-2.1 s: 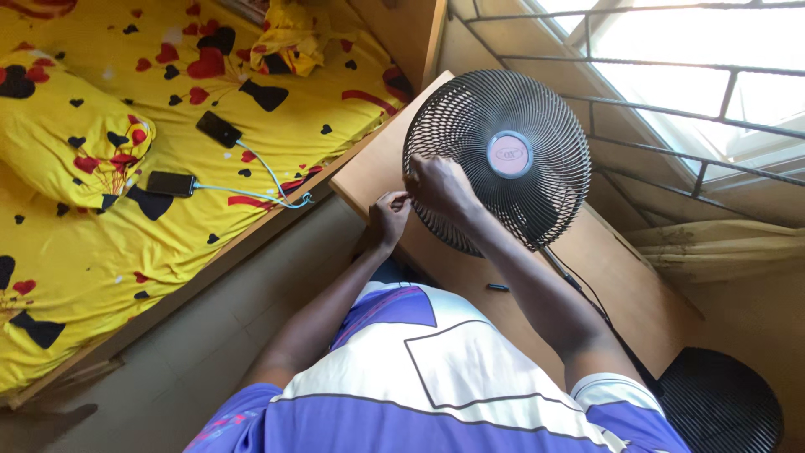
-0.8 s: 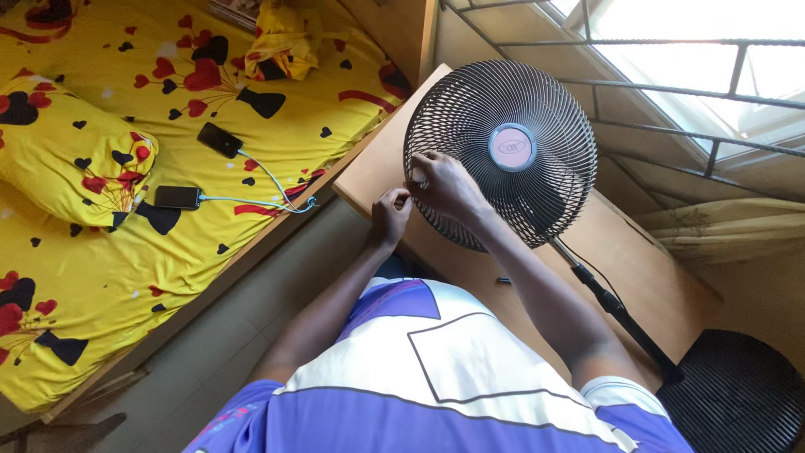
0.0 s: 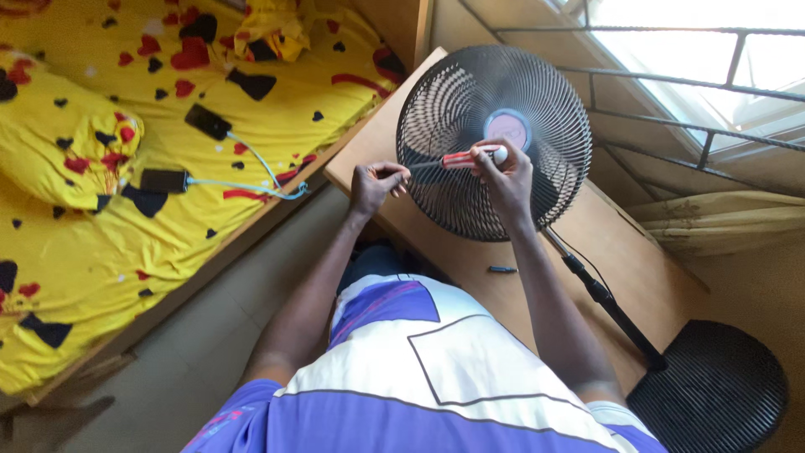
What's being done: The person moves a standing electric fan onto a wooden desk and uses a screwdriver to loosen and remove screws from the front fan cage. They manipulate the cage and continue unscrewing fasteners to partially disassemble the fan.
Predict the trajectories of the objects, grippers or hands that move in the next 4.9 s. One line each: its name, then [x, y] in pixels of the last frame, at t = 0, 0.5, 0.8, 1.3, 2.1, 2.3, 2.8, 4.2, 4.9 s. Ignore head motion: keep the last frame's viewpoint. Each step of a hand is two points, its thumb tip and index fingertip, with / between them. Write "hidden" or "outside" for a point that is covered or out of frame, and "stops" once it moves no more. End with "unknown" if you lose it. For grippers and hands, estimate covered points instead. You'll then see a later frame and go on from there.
red-handled screwdriver: [459, 160] [417, 188] [343, 226] [207, 314] [35, 323] [33, 316] [116, 291] [506, 291] [585, 273]
left hand: [406, 172]/[407, 172] [312, 227]/[310, 229] [210, 326]/[211, 328] [108, 376]/[109, 379] outside outside [75, 312]/[67, 308] [427, 213]/[427, 207] [521, 255]/[539, 213]
right hand: [474, 150]/[474, 148] [435, 177]/[432, 178] [359, 219]/[359, 215] [224, 307]/[226, 303] [49, 322]/[57, 314] [47, 318]/[56, 308] [130, 299]/[142, 295] [509, 305]/[510, 301] [587, 276]/[588, 276]

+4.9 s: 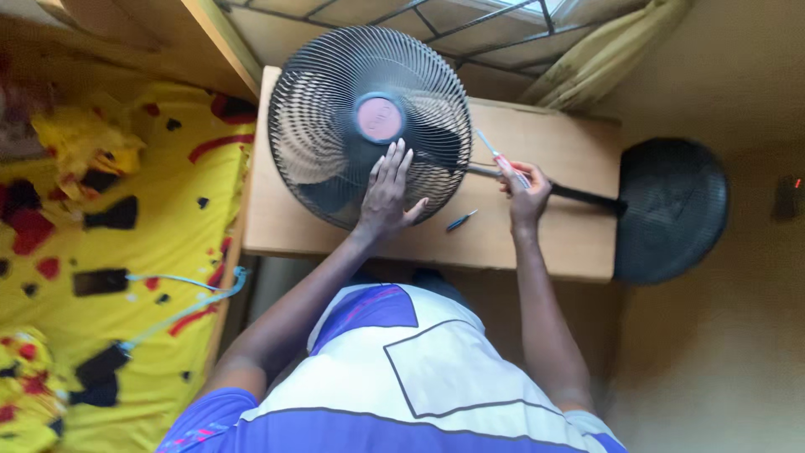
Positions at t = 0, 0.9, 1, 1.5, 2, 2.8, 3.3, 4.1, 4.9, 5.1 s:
red-handled screwdriver: [504, 165] [516, 157] [521, 157] [503, 176] [508, 154] [512, 159] [485, 174] [485, 202] [481, 155] [480, 155]
left hand: [426, 198]/[407, 145] [439, 205]/[414, 149] [440, 203]/[413, 148] [437, 207]/[412, 154] [438, 213]/[415, 160] [442, 209]/[416, 158] [435, 206]/[415, 143] [440, 196]/[417, 137] unknown
right hand: [508, 167]/[510, 164] [522, 160]/[523, 157] [528, 161]/[527, 159] [507, 184]/[513, 174] [512, 164]/[517, 150] [489, 146]/[489, 144] [465, 159]/[464, 160] [481, 203]/[484, 194] [480, 157]/[487, 139] [477, 160]/[484, 142]

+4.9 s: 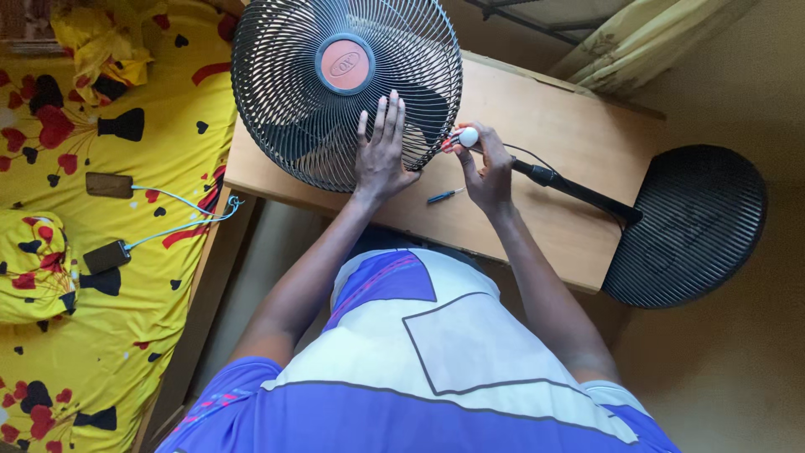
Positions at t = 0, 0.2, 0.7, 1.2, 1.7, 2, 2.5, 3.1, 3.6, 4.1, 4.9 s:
red-handled screwdriver: [455, 141] [455, 141] [454, 141] [452, 139] [451, 145] [449, 142] [449, 139] [451, 145] [455, 141] [458, 138] [466, 127]
right hand: [453, 143]/[464, 123] [451, 146]/[461, 127] [450, 147]/[458, 126] [447, 145]/[453, 120] [448, 154]/[450, 130] [442, 134]/[460, 125] [442, 139]/[448, 120] [446, 148]/[454, 125] [445, 137]/[456, 121] [452, 134]/[452, 112] [459, 125]/[457, 96]

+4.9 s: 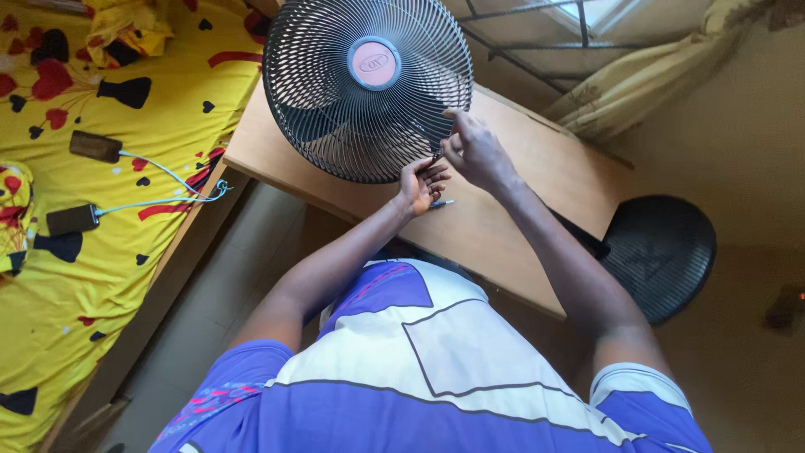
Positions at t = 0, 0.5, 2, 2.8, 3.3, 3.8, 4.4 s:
left hand: [427, 160]/[445, 167] [427, 156]/[443, 159] [442, 161]/[451, 162] stops
right hand: [443, 143]/[445, 119] [446, 149]/[448, 140] [437, 149]/[438, 132] [440, 160]/[435, 138] [441, 165]/[427, 140] [452, 155]/[445, 148] [454, 153]/[450, 138]

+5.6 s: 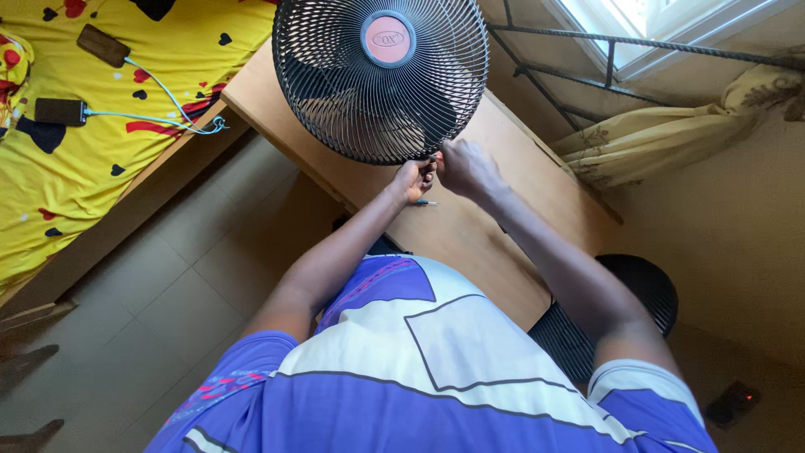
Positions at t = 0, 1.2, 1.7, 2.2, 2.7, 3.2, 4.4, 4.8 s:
red-handled screwdriver: [439, 156] [453, 152] [459, 176] [452, 175] [459, 194] [445, 185] [442, 167] hidden
left hand: [430, 155]/[435, 158] [422, 161]/[431, 161] [438, 176]/[437, 176] [419, 181]/[429, 171] [421, 174]/[431, 170] [416, 171]/[428, 168] [426, 180]/[429, 171] [425, 179]/[430, 167]
right hand: [440, 158]/[450, 159] [436, 154]/[445, 147] [456, 162]/[447, 160] [458, 152]/[448, 149] [455, 201]/[457, 188] [444, 189]/[442, 175] [449, 176]/[448, 176] [442, 166]/[438, 163]

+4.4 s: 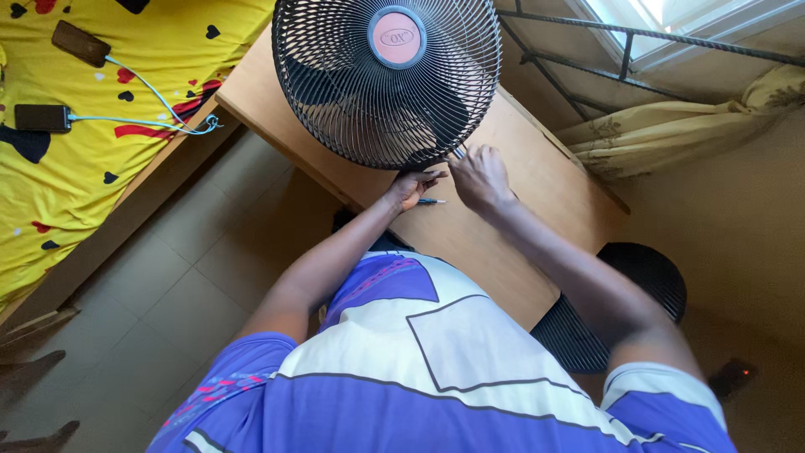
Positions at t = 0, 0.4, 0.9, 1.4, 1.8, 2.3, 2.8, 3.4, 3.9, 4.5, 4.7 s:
red-handled screwdriver: [455, 161] hidden hidden hidden [449, 164] [453, 164] [455, 157] [493, 169] [508, 187] [453, 197] [450, 187]
left hand: [436, 172]/[439, 162] [435, 172]/[441, 159] [431, 168]/[438, 158] [431, 165]/[438, 157] [432, 166]/[440, 159] [431, 169]/[439, 160] [429, 169]/[438, 159] [423, 170]/[431, 167] [424, 142]/[421, 146] [420, 152]/[420, 154] [410, 150]/[414, 153]
right hand: [462, 170]/[461, 170] [455, 161]/[451, 157] [461, 164]/[461, 165] [461, 164]/[463, 164] [450, 169]/[463, 172] [447, 165]/[460, 164] [454, 164]/[458, 153] [490, 171]/[507, 164] [503, 189]/[517, 185] [447, 198]/[447, 155] [449, 193]/[461, 163]

